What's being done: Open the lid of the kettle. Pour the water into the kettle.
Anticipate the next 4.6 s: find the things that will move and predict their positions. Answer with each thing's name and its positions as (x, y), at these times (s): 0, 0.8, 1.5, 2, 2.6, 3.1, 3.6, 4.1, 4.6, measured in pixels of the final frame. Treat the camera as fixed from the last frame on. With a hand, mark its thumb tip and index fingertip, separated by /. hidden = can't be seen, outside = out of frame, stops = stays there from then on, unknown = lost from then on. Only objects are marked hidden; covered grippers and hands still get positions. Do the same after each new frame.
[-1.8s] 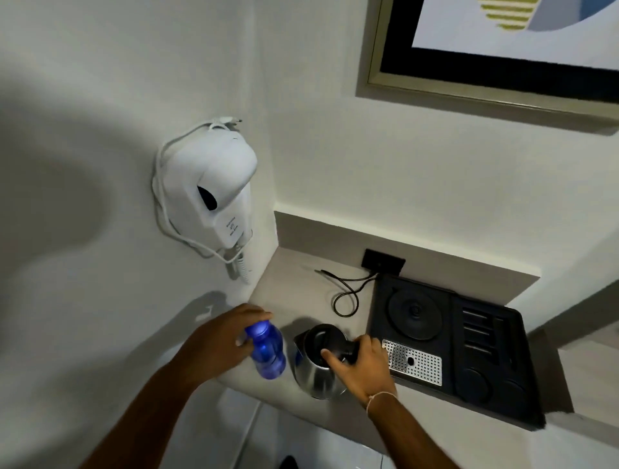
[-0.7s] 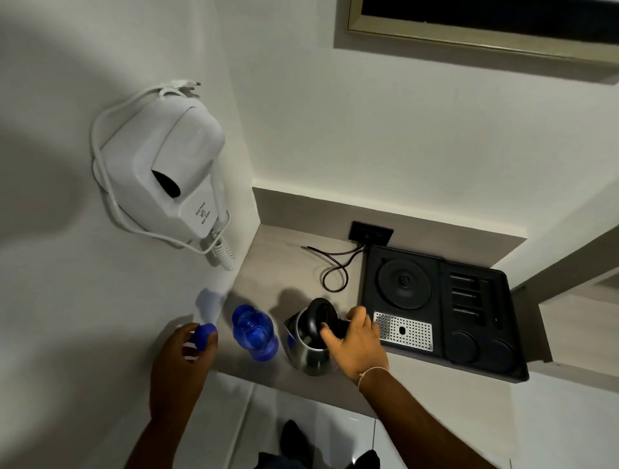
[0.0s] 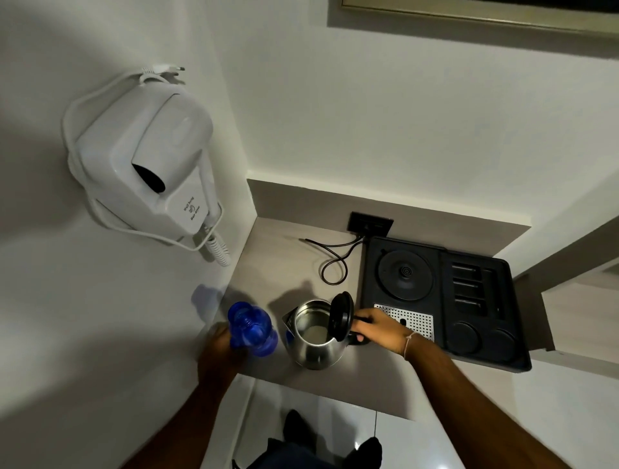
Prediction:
blue plastic water bottle: (253, 329) (253, 326) (258, 349) (262, 351) (250, 355) (248, 354) (254, 351) (238, 328) (240, 321)
left hand: (245, 340)/(243, 345) (275, 346)/(251, 324) (271, 384)/(249, 337) (272, 383)/(248, 328) (259, 394)/(246, 330) (257, 387)/(245, 324) (259, 383)/(245, 323) (265, 344)/(222, 312) (267, 335)/(235, 306)

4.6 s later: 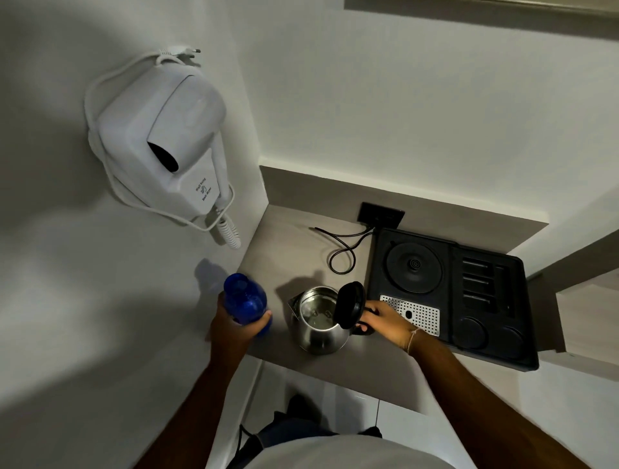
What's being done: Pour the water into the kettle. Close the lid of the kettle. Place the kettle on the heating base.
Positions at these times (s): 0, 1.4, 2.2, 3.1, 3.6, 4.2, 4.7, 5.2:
blue plastic water bottle: (247, 303) (261, 311) stops
blue bottle cap: hidden (231, 329) (238, 288) (240, 295) stops
steel kettle with black lid and handle: (321, 320) (319, 321) (319, 321) (320, 321) (321, 322) (324, 321) (402, 267) (433, 246)
left hand: (272, 318)/(242, 288) (242, 336)/(244, 330) (245, 301)/(245, 270) (241, 315)/(259, 285) (250, 307)/(260, 276) (300, 281)/(321, 241) (364, 213)/(363, 161) (376, 234)/(379, 203)
right hand: (351, 313)/(359, 326) (350, 313)/(355, 329) (315, 311)/(340, 317) (317, 311)/(342, 319) (316, 311)/(343, 321) (347, 304)/(364, 326) (462, 244)/(461, 274) (496, 226)/(486, 238)

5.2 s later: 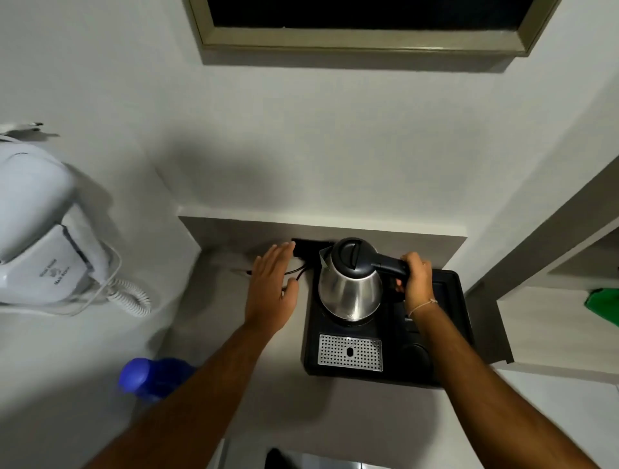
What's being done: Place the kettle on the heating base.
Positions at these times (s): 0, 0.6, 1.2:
left hand: (288, 279)/(289, 245) (295, 284)/(298, 251) (303, 280)/(307, 250)

